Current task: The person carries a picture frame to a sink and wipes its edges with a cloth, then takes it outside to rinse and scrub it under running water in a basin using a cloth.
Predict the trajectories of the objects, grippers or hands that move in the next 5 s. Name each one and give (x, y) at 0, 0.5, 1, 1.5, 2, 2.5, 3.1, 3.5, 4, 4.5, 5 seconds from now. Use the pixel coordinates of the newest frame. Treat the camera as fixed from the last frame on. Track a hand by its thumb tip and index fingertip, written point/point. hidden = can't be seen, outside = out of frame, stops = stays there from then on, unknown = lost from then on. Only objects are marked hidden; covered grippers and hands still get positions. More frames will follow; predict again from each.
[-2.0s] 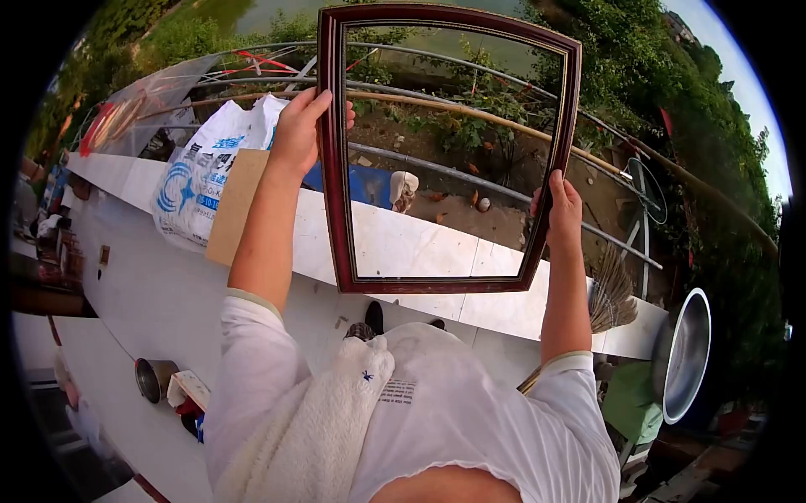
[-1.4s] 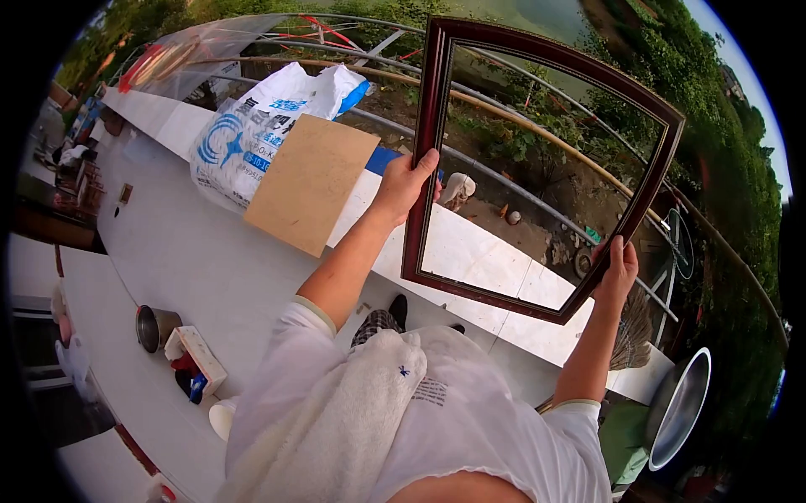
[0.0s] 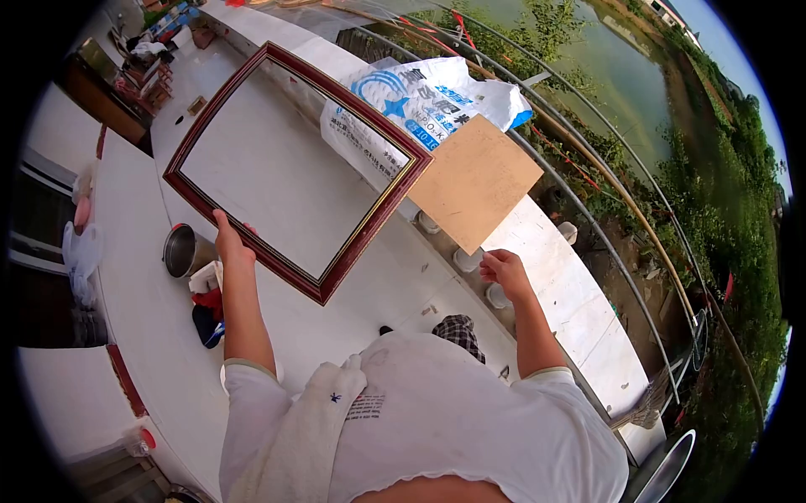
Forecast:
dark red wooden picture frame: (296, 170) (280, 106) (266, 53) (299, 27) (352, 38) (420, 78) (393, 45) (299, 39) (201, 66) (162, 76) (136, 88)
left hand: (214, 209)/(233, 217) (211, 130)/(224, 140) (210, 79)/(221, 87) (242, 43)/(254, 52) (285, 42)/(296, 55) (336, 49)/(347, 65) (308, 35)/(321, 51) (224, 63)/(239, 70) (155, 106)/(168, 107) (134, 110)/(143, 112) (121, 107)/(126, 110)
right hand: (488, 255)/(483, 259) (418, 134)/(415, 145) (334, 46)/(338, 53) (287, 85)/(295, 91) (383, 97)/(377, 101) (392, 243)/(397, 247) (294, 381)/(295, 384) (419, 357)/(417, 358) (353, 238)/(356, 243) (305, 159)/(307, 163) (228, 70)/(230, 71)

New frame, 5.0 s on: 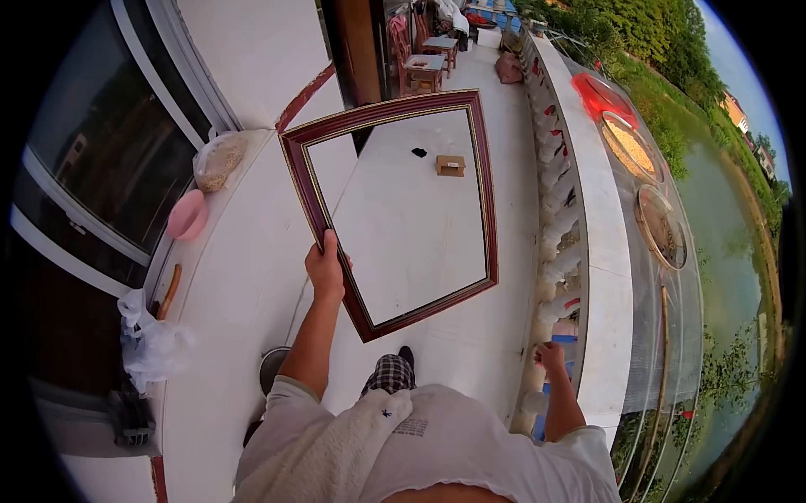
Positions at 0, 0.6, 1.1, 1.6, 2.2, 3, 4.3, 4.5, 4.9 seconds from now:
dark red wooden picture frame: (398, 211) (408, 74) (380, 49) (344, 42) (298, 37) (244, 64) (165, 134) (148, 154) (121, 192)
left hand: (329, 230)/(336, 249) (370, 80)/(371, 88) (368, 51)/(367, 59) (335, 40)/(334, 47) (292, 39)/(293, 45) (243, 68)/(246, 70) (171, 128)/(174, 129) (153, 148)/(156, 149) (122, 189)/(126, 189)
right hand: (539, 345)/(537, 349) (528, 270)/(529, 270) (464, 73)/(464, 76) (443, 88)/(445, 90) (356, 45)/(357, 46) (324, 66)/(324, 65) (216, 123)/(216, 121) (167, 149)/(167, 149) (166, 169)/(166, 167)

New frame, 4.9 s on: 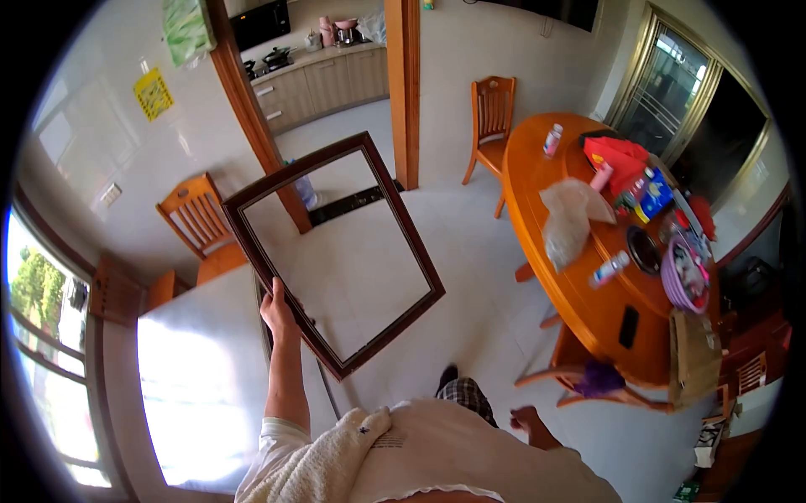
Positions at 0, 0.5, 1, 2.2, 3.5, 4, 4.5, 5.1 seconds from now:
dark red wooden picture frame: (338, 251) (335, 125) (343, 93) (377, 141) (336, 92) (302, 78) (257, 90) (207, 110)
purple cloth: (601, 379) (601, 379) (601, 379) (601, 379) (411, 113) (367, 76) (335, 73) (255, 74)
left hand: (277, 276)/(285, 292) (299, 135)/(302, 144) (310, 85)/(307, 93) (389, 166)/(380, 174) (313, 91)/(314, 97) (283, 80)/(286, 84) (244, 94)/(249, 96) (205, 108)/(209, 110)
right hand: (508, 409)/(513, 412) (449, 198)/(449, 201) (446, 223)/(448, 227) (575, 380)/(580, 398) (423, 118)/(421, 119) (376, 74)/(370, 78) (340, 69)/(336, 74) (256, 74)/(254, 76)

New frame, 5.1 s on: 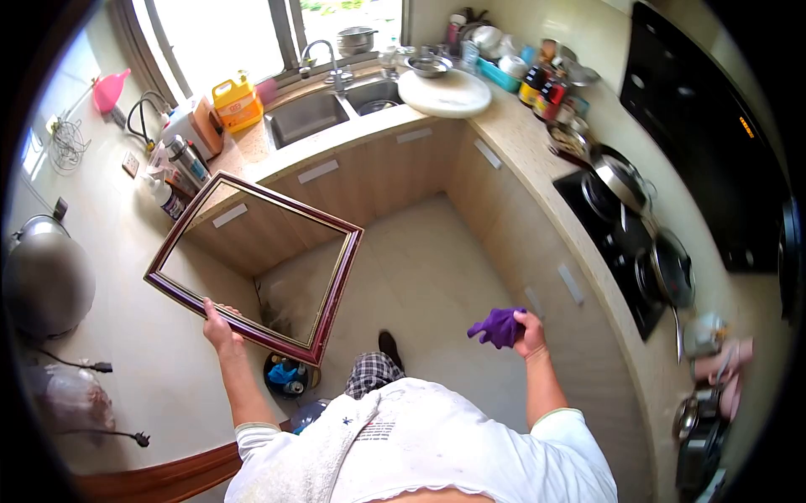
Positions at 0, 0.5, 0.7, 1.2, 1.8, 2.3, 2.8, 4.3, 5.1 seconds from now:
dark red wooden picture frame: (258, 267) (260, 176) (264, 165) (268, 149) (269, 146) (271, 148) (271, 160) (275, 142) (277, 141)
purple cloth: (499, 327) (484, 108) (470, 80) (443, 85) stops
small white cloth: hidden hidden hidden hidden (335, 112) (324, 120) (313, 128) (319, 127) (320, 124)
left hand: (205, 298)/(219, 305) (212, 199)/(224, 204) (219, 183)/(229, 189) (232, 155)/(241, 161) (235, 151)/(243, 155) (245, 153)/(254, 155) (248, 172)/(258, 174) (255, 152)/(263, 155) (258, 152)/(267, 156)
right hand: (517, 314)/(507, 311) (505, 91)/(498, 91) (489, 66)/(485, 65) (438, 84)/(441, 84) (341, 107)/(340, 109) (340, 159)/(339, 159) (312, 124)/(311, 125) (322, 129)/(321, 125) (322, 127)/(322, 124)

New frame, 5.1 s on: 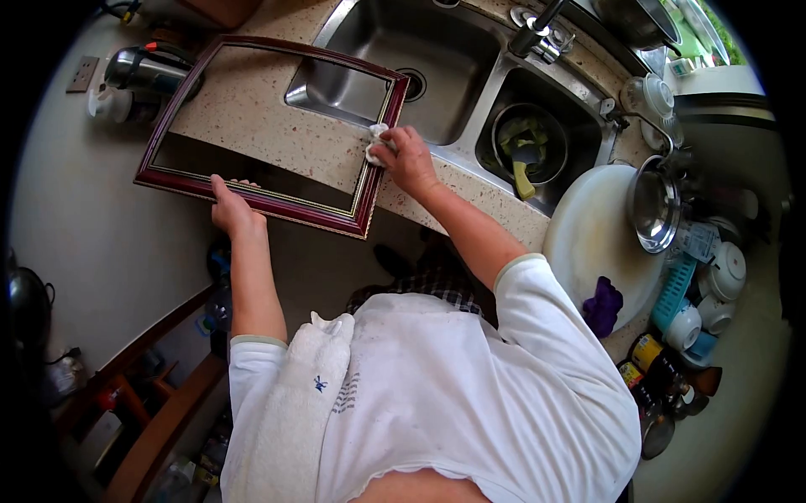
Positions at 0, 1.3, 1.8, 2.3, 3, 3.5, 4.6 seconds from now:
dark red wooden picture frame: (277, 128) (276, 124) (276, 123) (240, 99) (169, 79) (128, 79) (185, 26)
small white cloth: (378, 143) (391, 123) (395, 68) (299, 21) outside hidden hidden
left hand: (213, 176)/(231, 180) (215, 176)/(232, 182) (213, 180)/(232, 186) (194, 170)/(211, 177) (132, 223)/(153, 226) (104, 232)/(127, 235) (122, 141)/(144, 150)
right hand: (372, 158)/(381, 146) (395, 133)/(401, 123) (400, 72)/(398, 69) (300, 21)/(299, 17) outside unknown

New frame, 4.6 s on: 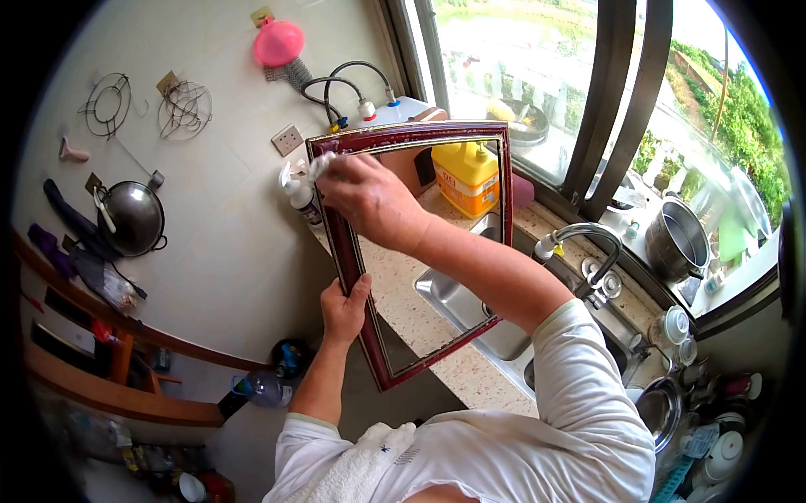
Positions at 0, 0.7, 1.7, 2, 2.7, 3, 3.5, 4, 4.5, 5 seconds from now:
dark red wooden picture frame: (418, 245) (442, 250) (408, 226) (397, 244) (376, 245) (379, 251) (366, 242) (387, 228) (374, 246) (385, 250)
small white cloth: (321, 169) (346, 130) (372, 301) (379, 320) (417, 350) (426, 332) (435, 338) (458, 300) (486, 268) (493, 240)
left hand: (366, 276)/(367, 286) (383, 276)/(383, 292) (351, 271)/(368, 269) (357, 277)/(367, 284) (318, 279)/(340, 282) (315, 282)/(338, 285) (294, 288)/(314, 280) (299, 291)/(305, 271) (278, 326)/(311, 326) (299, 314)/(326, 320)
right hand: (336, 206)/(324, 189) (350, 160)/(346, 145) (382, 320)/(372, 310) (386, 339)/(381, 330) (428, 361)/(419, 354) (426, 347)/(427, 340) (428, 350)/(434, 341) (451, 308)/(458, 302) (481, 265)/(484, 262) (490, 244)/(499, 232)

